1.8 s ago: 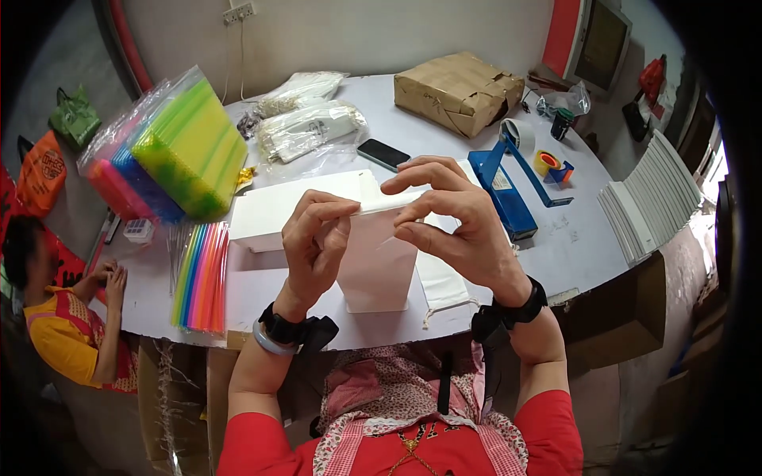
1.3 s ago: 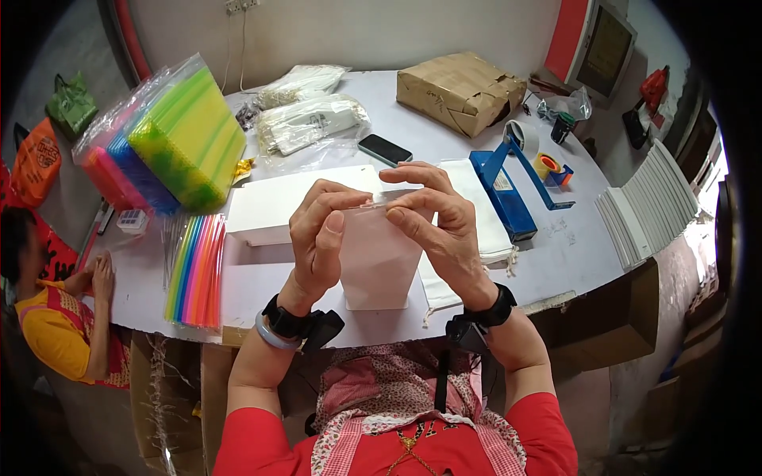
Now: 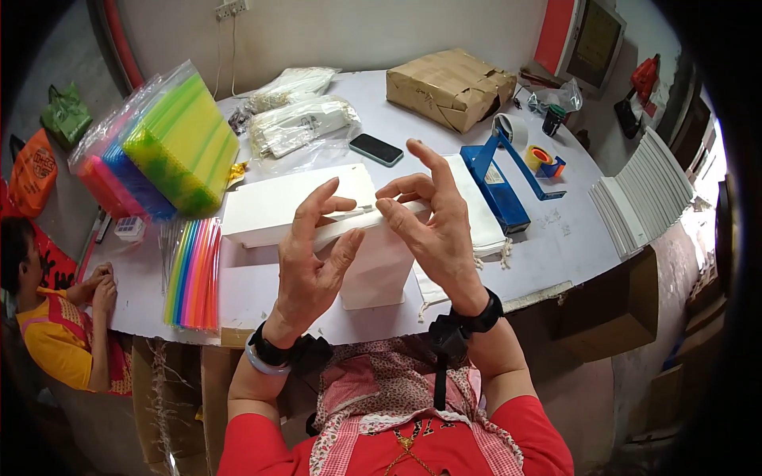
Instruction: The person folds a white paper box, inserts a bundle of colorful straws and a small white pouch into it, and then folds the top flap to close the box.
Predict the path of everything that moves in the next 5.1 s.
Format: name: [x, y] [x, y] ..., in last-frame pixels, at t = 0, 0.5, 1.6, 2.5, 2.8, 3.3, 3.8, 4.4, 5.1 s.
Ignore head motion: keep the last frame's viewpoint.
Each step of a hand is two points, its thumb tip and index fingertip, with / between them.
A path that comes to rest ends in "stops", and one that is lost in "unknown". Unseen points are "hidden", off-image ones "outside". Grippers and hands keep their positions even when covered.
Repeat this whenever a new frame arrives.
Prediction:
white paper box: [375, 258] [380, 260] [379, 247] [377, 259] [383, 260] [381, 253] [382, 260] [381, 275] [377, 288]
left hand: [362, 235]/[334, 180] [363, 237]/[347, 189] [347, 198]/[353, 193] [335, 208]/[351, 197] [366, 221]/[357, 202] [362, 221]/[349, 205] [363, 221]/[352, 210] [360, 233]/[354, 229] [362, 242]/[338, 213]
right hand: [386, 201]/[409, 145] [377, 212]/[382, 214] [423, 243]/[434, 229] [379, 199]/[367, 200] [377, 204]/[343, 203] [417, 175]/[416, 133] [388, 230]/[394, 197] [383, 242]/[402, 211] [376, 262]/[375, 238]

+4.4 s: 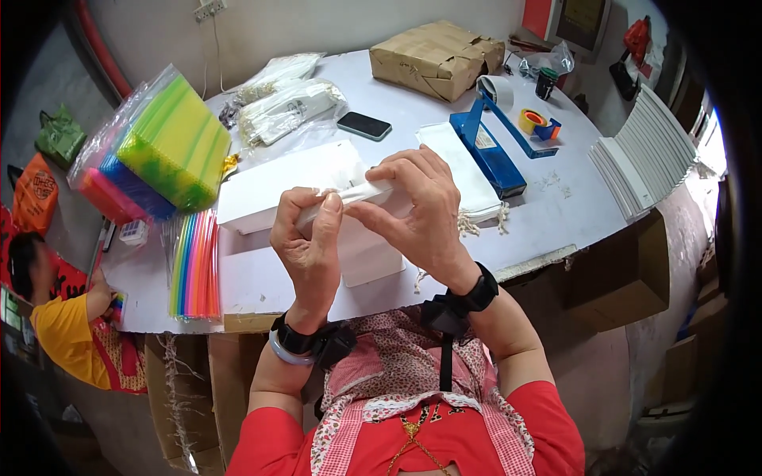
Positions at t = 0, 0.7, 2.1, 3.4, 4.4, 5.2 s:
white paper box: [366, 244] [360, 257] [321, 272] [357, 261] [357, 261] [331, 271]
pack of colorful straws: [194, 264] [194, 264] [196, 266] [425, 242] [472, 260] [459, 244]
small white drawstring pouch: [415, 231] [415, 231] [415, 231] [417, 167] [477, 246] [412, 220]
left hand: [332, 200]/[327, 197] [334, 208]/[308, 182] [185, 266]/[171, 263] [388, 162]/[388, 153] [409, 221]/[405, 211] [342, 303]/[330, 244]
right hand: [359, 209]/[374, 175] [351, 228]/[341, 202] [306, 329]/[286, 307] [436, 224]/[432, 221] [434, 242]/[462, 189] [422, 220]/[445, 217]

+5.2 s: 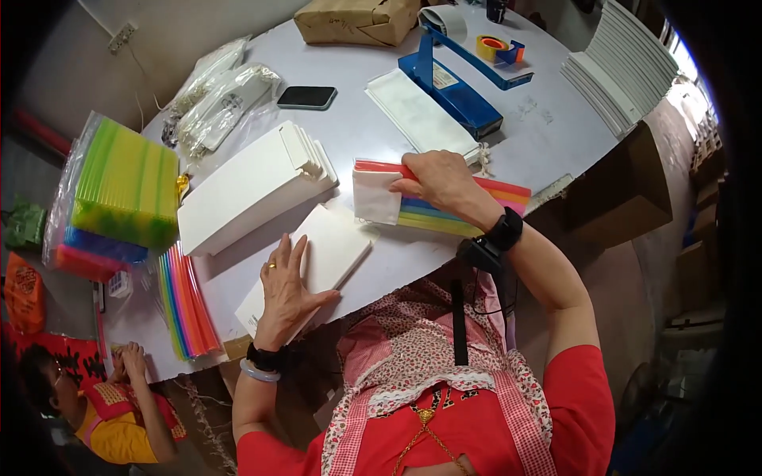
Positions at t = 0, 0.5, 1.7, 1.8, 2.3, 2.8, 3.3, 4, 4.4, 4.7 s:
white paper box: [312, 268] [314, 268] [354, 268] [355, 270] [347, 281] [319, 266] [309, 272] [287, 254] [282, 261] [277, 258]
pack of colorful straws: [441, 205] [438, 216] [459, 45] [458, 42] [287, 207] [285, 218] [273, 226] [273, 224] [258, 238] [248, 236]
small white drawstring pouch: [379, 196] [389, 235] [311, 14] [306, 17] [229, 188] [207, 224] [226, 243] [249, 197] [239, 213] [242, 212]
left hand: [333, 297]/[302, 240] [338, 302]/[315, 247] [353, 230]/[323, 159] [352, 230]/[316, 159] [336, 246]/[285, 178] [305, 255]/[260, 210] [289, 253]/[232, 194] [230, 227]/[221, 217] [231, 237]/[216, 231] [222, 236]/[206, 224]
right hand: [393, 189]/[418, 176] [393, 218]/[411, 200] unknown

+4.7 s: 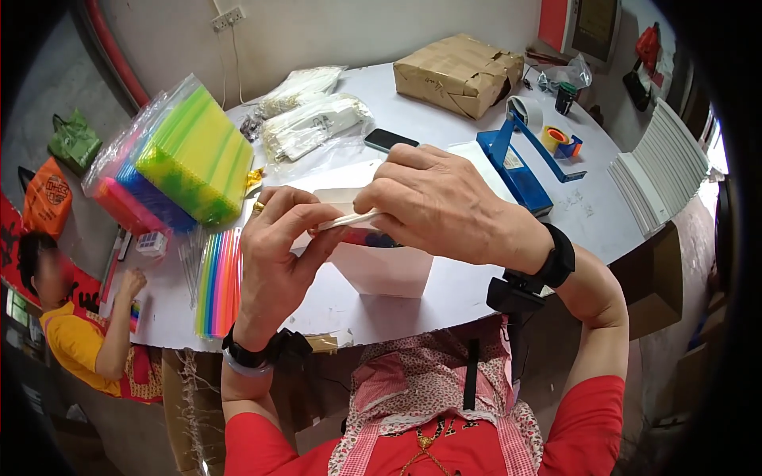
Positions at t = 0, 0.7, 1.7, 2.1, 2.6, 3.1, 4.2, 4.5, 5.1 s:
white paper box: [383, 264] [383, 251] [385, 245] [382, 244] [387, 246] [388, 241] [392, 255] [379, 259] [375, 258]
pack of colorful straws: [369, 238] [363, 221] [369, 223] [373, 217] [380, 213] hidden hidden hidden hidden
small white drawstring pouch: [351, 220] [360, 202] [371, 206] [372, 204] [372, 196] [377, 202] [382, 202] [348, 220] [353, 220]
left hand: [338, 231]/[332, 217] [328, 202]/[319, 192] [334, 203]/[341, 195] [342, 217]/[344, 204] [337, 203]/[345, 179] [338, 228]/[355, 201] [368, 228]/[383, 206] [340, 228]/[329, 210] [338, 219]/[329, 207]
right hand: [376, 231]/[365, 213] [400, 218]/[387, 196] [401, 234]/[396, 212] [407, 220]/[401, 194] [405, 193]/[395, 177] [432, 209]/[403, 200] [401, 221]/[398, 194] [382, 242]/[368, 216] [381, 238]/[367, 216]

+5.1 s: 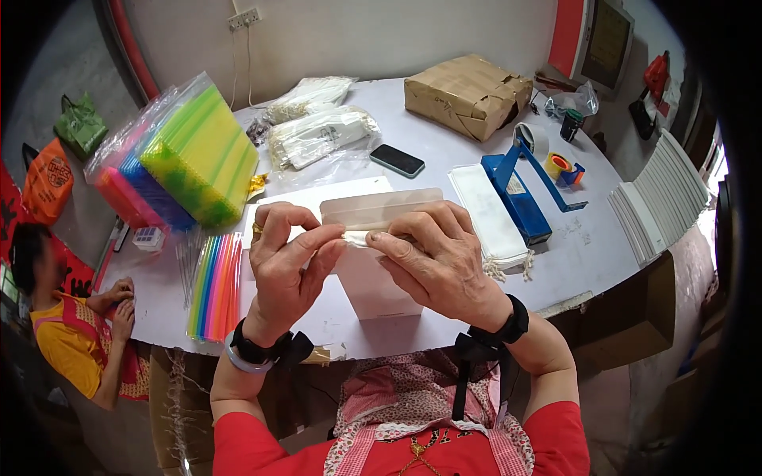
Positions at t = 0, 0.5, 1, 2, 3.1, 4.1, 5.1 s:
white paper box: [379, 278] [378, 282] [377, 283] [391, 272] [393, 280] [399, 265] [400, 285]
small white drawstring pouch: [360, 239] [340, 234] [353, 239] [387, 242] hidden hidden hidden
left hand: [345, 237]/[338, 225] [345, 244]/[318, 221] [342, 250]/[334, 236] [346, 260]/[341, 250] [366, 260]/[367, 230] [368, 248]/[364, 234] [369, 261]/[371, 247]
right hand: [385, 258]/[374, 236] [373, 259]/[353, 233] [372, 258]/[356, 241] [447, 202]/[409, 200] [411, 278]/[400, 275] [427, 246]/[417, 229] [434, 264]/[422, 253]

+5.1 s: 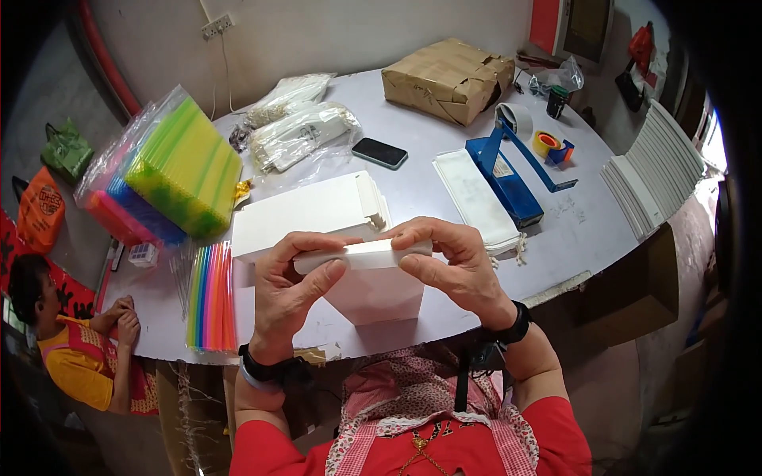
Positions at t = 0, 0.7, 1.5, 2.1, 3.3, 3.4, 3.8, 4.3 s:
white paper box: [375, 286] [367, 283] [365, 294] [367, 289] [448, 286] [455, 280] [441, 262] [443, 260]
left hand: [341, 264]/[342, 250] [335, 256]/[342, 240] [322, 293]/[328, 269] [336, 293]/[332, 273] [431, 272]/[421, 253] [428, 268]/[419, 249] [397, 240]/[385, 237] [404, 238]/[389, 233]
right hand: [408, 262]/[395, 251] [403, 249]/[403, 242] [402, 295]/[413, 275] [403, 275]/[409, 256] [449, 266]/[461, 248] [444, 259]/[454, 242] [502, 168]/[493, 157] [549, 161]/[550, 171]

